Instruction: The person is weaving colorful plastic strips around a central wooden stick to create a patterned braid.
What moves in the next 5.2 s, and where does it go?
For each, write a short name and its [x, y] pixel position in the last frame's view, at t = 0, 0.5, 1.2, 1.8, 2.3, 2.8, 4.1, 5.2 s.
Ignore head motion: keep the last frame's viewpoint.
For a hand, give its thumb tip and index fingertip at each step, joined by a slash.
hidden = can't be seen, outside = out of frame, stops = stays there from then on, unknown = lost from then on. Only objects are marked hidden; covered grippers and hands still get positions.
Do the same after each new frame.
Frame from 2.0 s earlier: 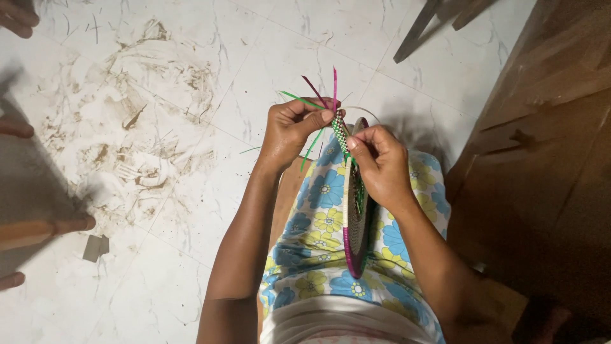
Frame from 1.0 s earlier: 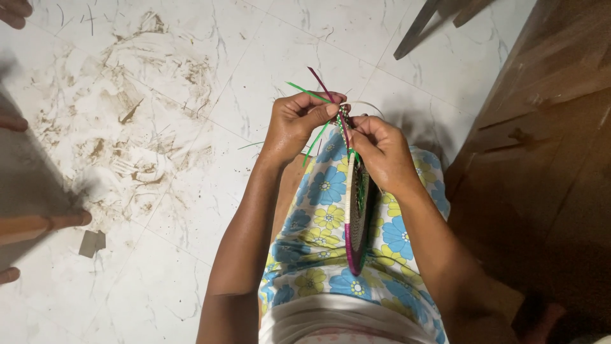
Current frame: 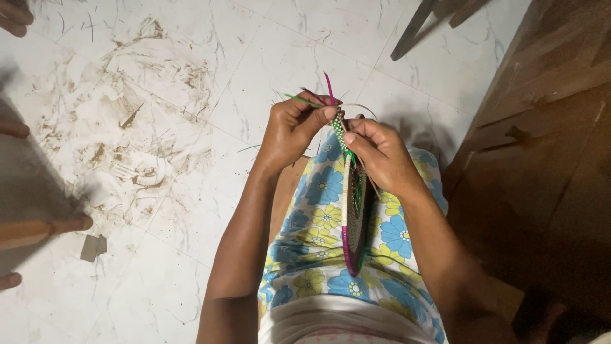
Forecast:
left hand: [338, 112]/[334, 110] [334, 110]/[332, 112] [332, 112]/[330, 110] [334, 112]/[330, 109] [305, 102]/[307, 114] [312, 103]/[327, 97] [331, 138]/[328, 133] [309, 116]/[307, 117]
right hand: [343, 134]/[345, 145] [340, 136]/[345, 144] [342, 134]/[344, 141] [339, 133]/[346, 139] [341, 125]/[348, 133] [344, 129]/[348, 133] [339, 130]/[343, 137] [332, 133]/[337, 138]

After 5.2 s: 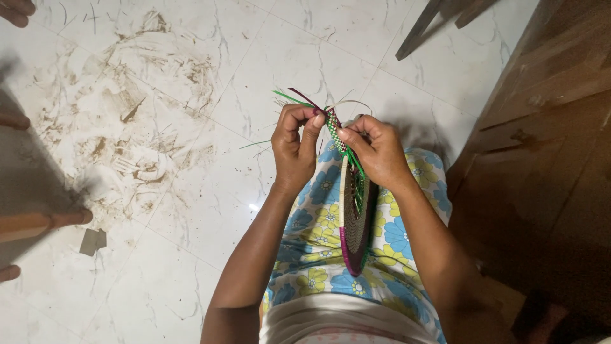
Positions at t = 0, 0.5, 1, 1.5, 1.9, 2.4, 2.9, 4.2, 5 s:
left hand: [317, 114]/[316, 115] [321, 117]/[319, 118] [325, 114]/[322, 120] [333, 117]/[328, 120] [333, 116]/[328, 119] [331, 111]/[326, 114] [326, 107]/[322, 111] [330, 117]/[323, 116] [328, 113]/[322, 113]
right hand: [340, 131]/[344, 137] [353, 137]/[352, 145] [356, 137]/[354, 145] [360, 137]/[357, 143] [361, 136]/[359, 142] [362, 136]/[358, 140] [356, 139]/[352, 141] stops

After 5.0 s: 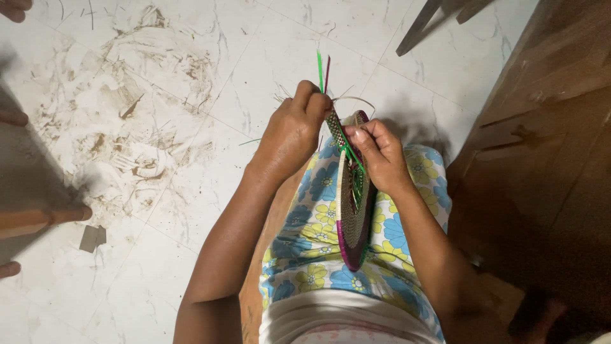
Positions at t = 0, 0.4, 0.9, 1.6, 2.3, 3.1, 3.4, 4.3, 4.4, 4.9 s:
left hand: [328, 108]/[323, 108] [328, 107]/[324, 109] [305, 102]/[313, 104] [329, 101]/[330, 102] [337, 96]/[337, 101] [346, 103]/[340, 77] [349, 97]/[348, 93] [359, 153]/[358, 160] [364, 189]/[361, 194] [352, 138]/[351, 137]
right hand: [356, 131]/[350, 134] [357, 132]/[350, 133] [347, 139]/[350, 145] [342, 133]/[343, 139] [345, 124]/[349, 130] [354, 116]/[363, 129] [352, 116]/[360, 128] [355, 114]/[362, 128] [359, 114]/[363, 127] [357, 121]/[358, 128]

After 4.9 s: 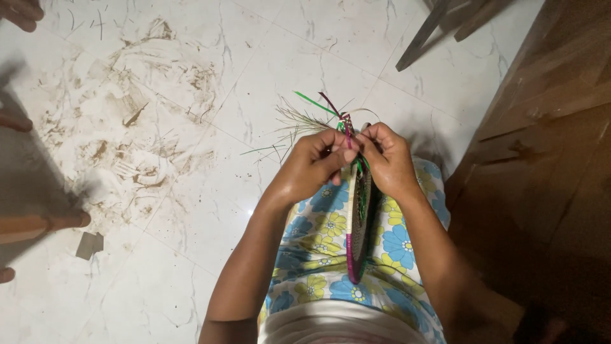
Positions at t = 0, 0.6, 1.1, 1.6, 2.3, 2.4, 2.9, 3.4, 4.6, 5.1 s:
left hand: [352, 151]/[351, 150] [340, 129]/[347, 149] [351, 169]/[348, 167] [341, 144]/[338, 146] [322, 119]/[320, 121] [321, 118]/[320, 121] [317, 117]/[315, 120] [318, 119]/[315, 120] [326, 122]/[321, 125] [328, 123]/[325, 125]
right hand: [357, 134]/[358, 141] [355, 134]/[357, 140] [352, 135]/[355, 141] [351, 135]/[353, 141] [342, 138]/[347, 144] [340, 138]/[346, 144] [339, 141]/[343, 145] [338, 142]/[341, 147] [350, 145]/[350, 153] [353, 145]/[351, 153]

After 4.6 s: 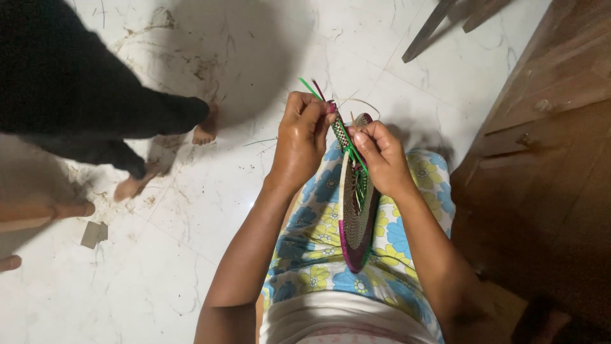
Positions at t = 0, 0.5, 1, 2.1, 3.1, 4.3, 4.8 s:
left hand: [333, 110]/[328, 113] [335, 111]/[331, 114] [333, 108]/[329, 112] [352, 147]/[343, 147] [358, 129]/[346, 99] [349, 102]/[347, 118] [346, 102]/[347, 111]
right hand: [356, 135]/[356, 144] [359, 135]/[356, 143] [362, 134]/[358, 140] [367, 137]/[364, 140] [381, 135]/[377, 138] [364, 143]/[370, 153] [367, 144]/[372, 155]

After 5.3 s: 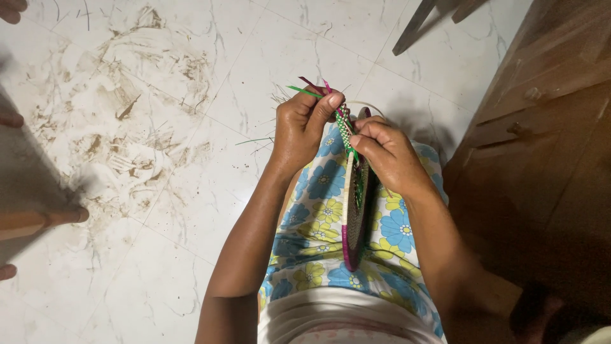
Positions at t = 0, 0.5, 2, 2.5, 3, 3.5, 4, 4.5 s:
left hand: [332, 97]/[335, 104] [329, 97]/[332, 101] [323, 128]/[335, 153] [337, 132]/[337, 140] [345, 171]/[342, 170] [327, 133]/[324, 131] [307, 116]/[310, 119] [306, 117]/[309, 120]
right hand: [353, 138]/[359, 149] [347, 131]/[356, 137] [344, 124]/[348, 133] [347, 124]/[349, 132] [340, 125]/[343, 133] [333, 128]/[338, 135] [330, 133]/[337, 138] [330, 134]/[337, 139]

